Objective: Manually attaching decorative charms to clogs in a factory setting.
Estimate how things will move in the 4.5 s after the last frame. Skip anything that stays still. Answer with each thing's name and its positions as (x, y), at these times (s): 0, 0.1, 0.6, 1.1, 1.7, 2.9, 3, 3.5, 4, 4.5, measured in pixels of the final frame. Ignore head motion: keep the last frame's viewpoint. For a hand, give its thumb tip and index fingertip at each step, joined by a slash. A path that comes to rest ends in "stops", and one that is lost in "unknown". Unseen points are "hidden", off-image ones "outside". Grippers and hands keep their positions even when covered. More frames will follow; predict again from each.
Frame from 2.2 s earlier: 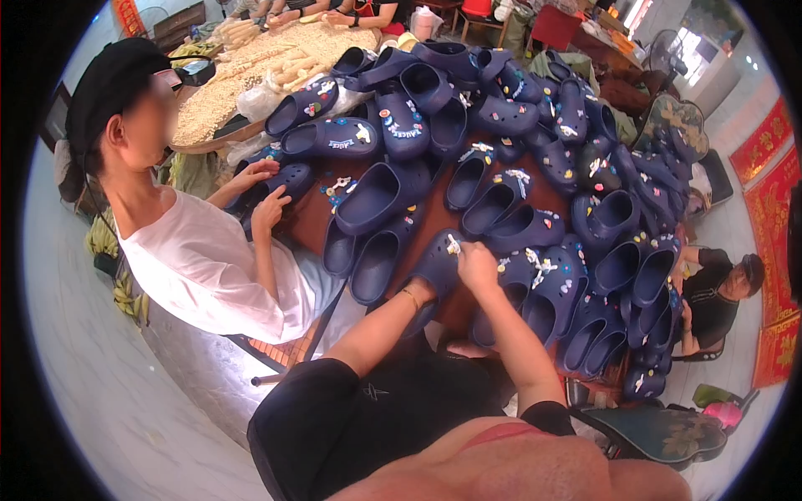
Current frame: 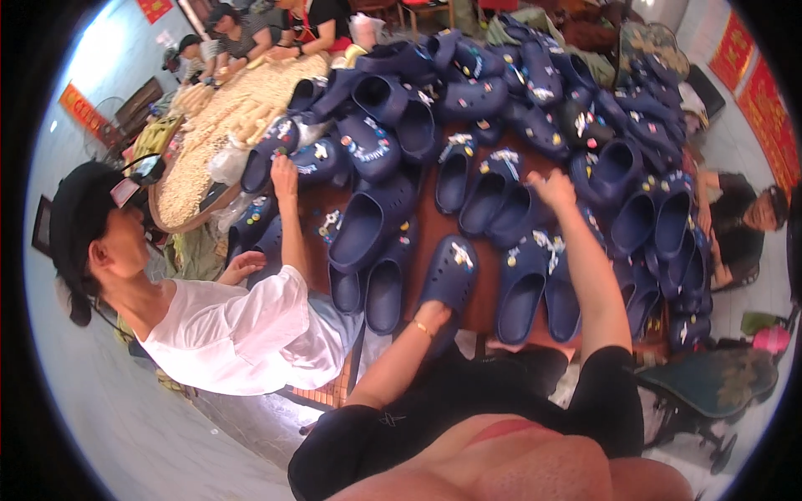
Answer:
navy clog with lilac bow charm: (519, 214) (524, 218) (541, 231) (541, 266) (538, 273) (610, 240) stops
blue Alice banner charm: hidden hidden (529, 187) (529, 187) (515, 240) (477, 301) (474, 304) (469, 267) (450, 265) (447, 267)
left hand: (452, 266)/(459, 256) (452, 276)/(458, 265) (458, 315)/(462, 310) (502, 264)/(502, 254) (520, 246)/(508, 245) (467, 295)/(468, 293) (465, 295)/(465, 292) (433, 271)/(447, 265) (454, 277)/(457, 270) (455, 277)/(460, 272)
right hand: (532, 177)/(556, 177) (506, 203)/(536, 187) (565, 208)/(556, 189) (561, 270)/(560, 243) (557, 282)/(552, 257) (484, 291)/(476, 299) (472, 294)/(467, 304) (474, 261)/(474, 263) (459, 255)/(464, 254) (453, 260)/(467, 262)

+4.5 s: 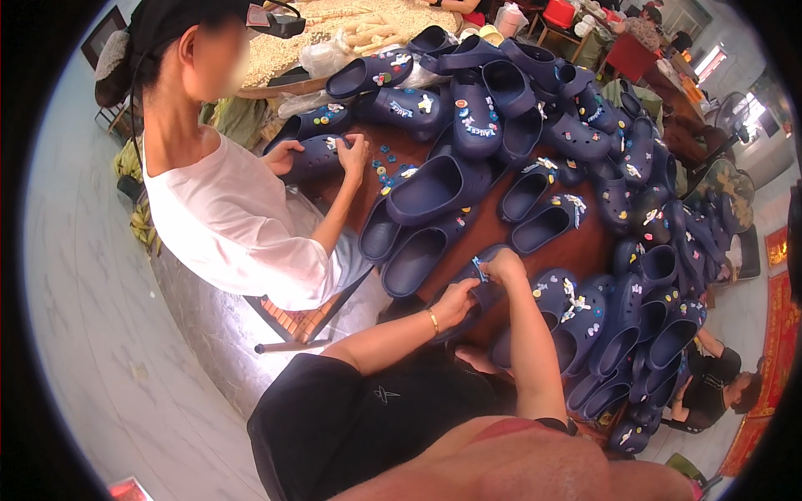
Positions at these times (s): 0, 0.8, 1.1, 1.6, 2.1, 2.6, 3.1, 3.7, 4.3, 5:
navy clog with white character charm: (472, 286) (476, 272) (467, 270) (465, 280) (466, 279) (465, 284) (470, 269) (470, 267) (467, 272) (573, 252)
blue Alice banner charm: hidden (573, 211) (573, 211) (573, 209) (576, 212) (584, 207) (515, 292) (494, 290) (611, 255) (611, 255)
left hand: (476, 282)/(481, 280) (478, 265)/(484, 262) (484, 301)/(477, 281) (483, 313)/(473, 306) (486, 311)/(469, 312) (484, 314)/(466, 316) (483, 300)/(481, 290) (478, 295)/(478, 288) (479, 291)/(474, 288) (557, 270)/(560, 258)
right hand: (482, 266)/(493, 275) (547, 277)/(548, 284) (561, 230)/(553, 244) (574, 212)/(582, 222) (569, 219)/(570, 228) (584, 213)/(588, 218) (508, 291)/(506, 292) (484, 283)/(488, 289) (503, 279)/(501, 284) (572, 278)/(592, 276)

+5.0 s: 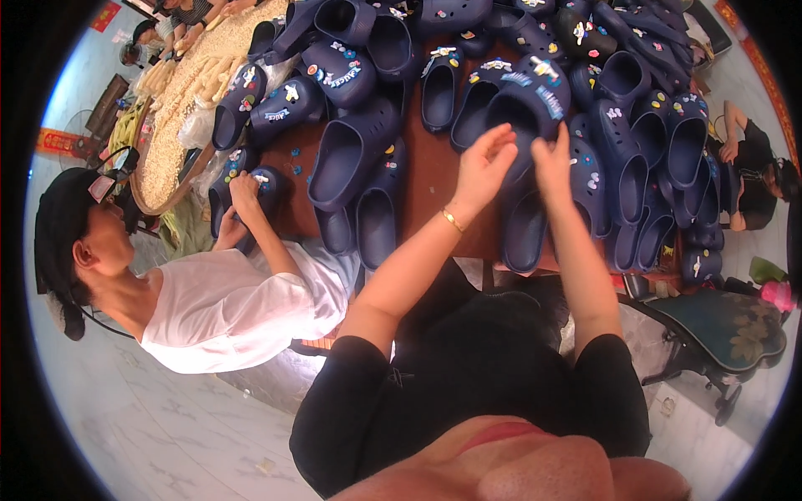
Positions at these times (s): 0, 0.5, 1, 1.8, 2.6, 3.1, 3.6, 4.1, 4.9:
navy clog with white character charm: (524, 115) (540, 118) stops
navy clog with yellow round charm: (476, 104) (487, 103) (465, 189) (472, 177) (459, 205) (465, 204) (460, 209) (451, 216) (402, 223)
navy clog with assorted charms: (440, 89) (440, 89) (440, 89) (457, 78) (458, 107) stops
plain navy clog: (620, 78) (620, 78) (620, 78) (620, 78) (620, 78) (634, 83) (634, 51) (513, 177) (490, 210)
left hand: (511, 148)/(508, 133) (486, 150)/(458, 134) (462, 254)/(432, 225) (481, 225)/(463, 197) (463, 207)/(443, 180) (455, 214)/(445, 181) (448, 213)/(437, 181) (470, 254)/(466, 242) (421, 251)/(438, 251)
right hand: (538, 143)/(560, 127) (560, 125)/(571, 114) (535, 129)/(532, 118) (469, 93)/(473, 101) (493, 191)/(495, 200) (629, 89)/(637, 100) (629, 79)/(625, 78) (542, 206)/(539, 188) (525, 231)/(531, 209)

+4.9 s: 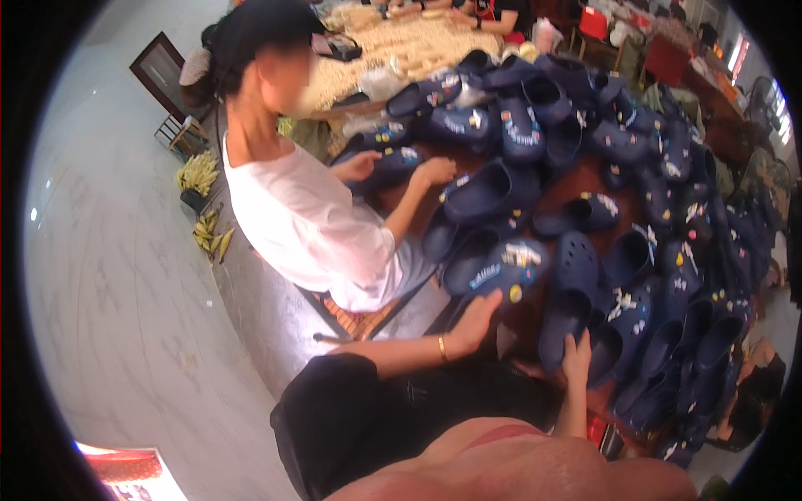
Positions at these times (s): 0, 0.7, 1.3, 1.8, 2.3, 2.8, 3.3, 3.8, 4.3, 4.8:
navy clog with yellow round charm: (496, 268) (528, 260) (540, 267) (539, 272) (586, 219) (572, 230) (572, 230) (572, 230) (564, 225) (575, 225)
plain navy clog: (569, 298) (541, 325) (541, 325) (541, 325) (541, 325) (542, 293) (527, 292) (524, 309) stops
blue Alice banner charm: (484, 276) (484, 276) (484, 276) (484, 276) (484, 276) (484, 276) (484, 276) (484, 276) (591, 234) (596, 243)
white bunny charm: (523, 253) (523, 253) (597, 264) (592, 293) (598, 304) (571, 281) (558, 281) (555, 288) stops
left hand: (497, 296)/(506, 306) (524, 274)/(540, 265) (555, 294)/(559, 290) (557, 299)/(557, 295) (574, 236)/(570, 221) (551, 289)/(557, 286) (536, 283)/(543, 284) (523, 319)/(528, 321) (578, 230)/(584, 239) (578, 238)/(581, 247)
right hand: (571, 338)/(584, 325) (567, 320)/(578, 311) (600, 282)/(610, 257) (582, 303)/(592, 301) (587, 314)/(593, 309) (565, 289)/(567, 286) (552, 287)/(557, 289) (597, 248)/(598, 251) (587, 242)/(594, 239) (594, 254)/(601, 252)

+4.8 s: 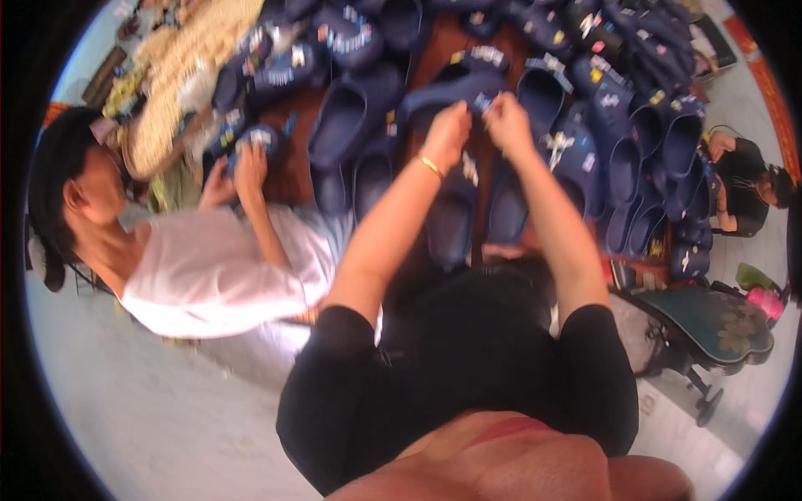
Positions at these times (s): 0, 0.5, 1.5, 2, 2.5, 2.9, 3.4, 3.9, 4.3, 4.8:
navy clog with yellow round charm: (451, 96) (445, 117) stops
plain navy clog: (451, 213) (446, 188) (453, 189) (454, 189) (450, 185) (449, 188) (453, 186) (448, 183) stops
blue Alice banner charm: (482, 104) (448, 155) (448, 160) stops
left hand: (462, 106)/(471, 112) (442, 186)/(459, 189) (443, 179)/(457, 169) (448, 177)/(462, 167) (442, 182)/(453, 173) stops
right hand: (489, 113)/(495, 106) (457, 158)/(454, 152) (456, 159)/(466, 162) (461, 160)/(470, 166) (492, 109)/(506, 96) (482, 95)/(496, 94) (485, 91)/(494, 96) (489, 94)/(502, 99) (486, 112)/(491, 112) (483, 110)/(480, 110)

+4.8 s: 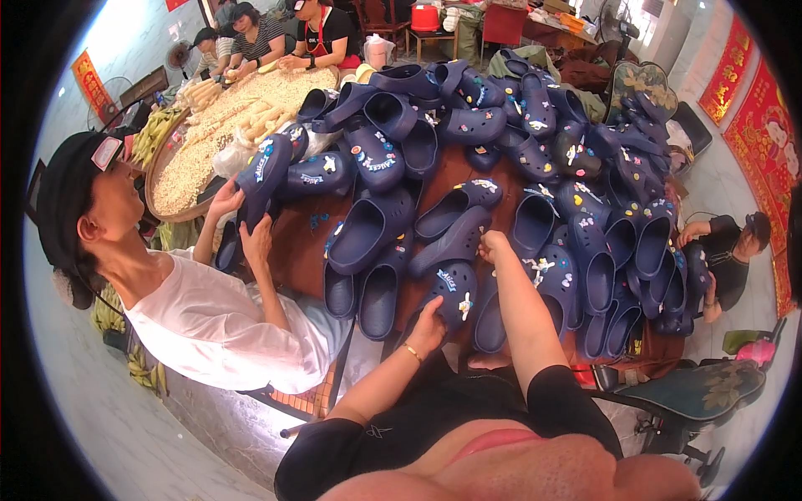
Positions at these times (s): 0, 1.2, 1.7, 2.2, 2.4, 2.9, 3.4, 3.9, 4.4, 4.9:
plain navy clog: (449, 298) (448, 305) (451, 311) (447, 313) (446, 315) (450, 306) (454, 301) (447, 316) stops
small blue flower charm: hidden (485, 229) (444, 278) (443, 277) (441, 279) (446, 279) stops
right hand: (482, 237)/(479, 237) (487, 228)/(487, 230) (447, 285)/(449, 282) (447, 287)/(449, 281) (446, 282)/(446, 278) (448, 297)/(448, 293) (438, 298)/(440, 294) (459, 296)/(450, 289) (455, 293)/(449, 286) (452, 280)/(459, 274)

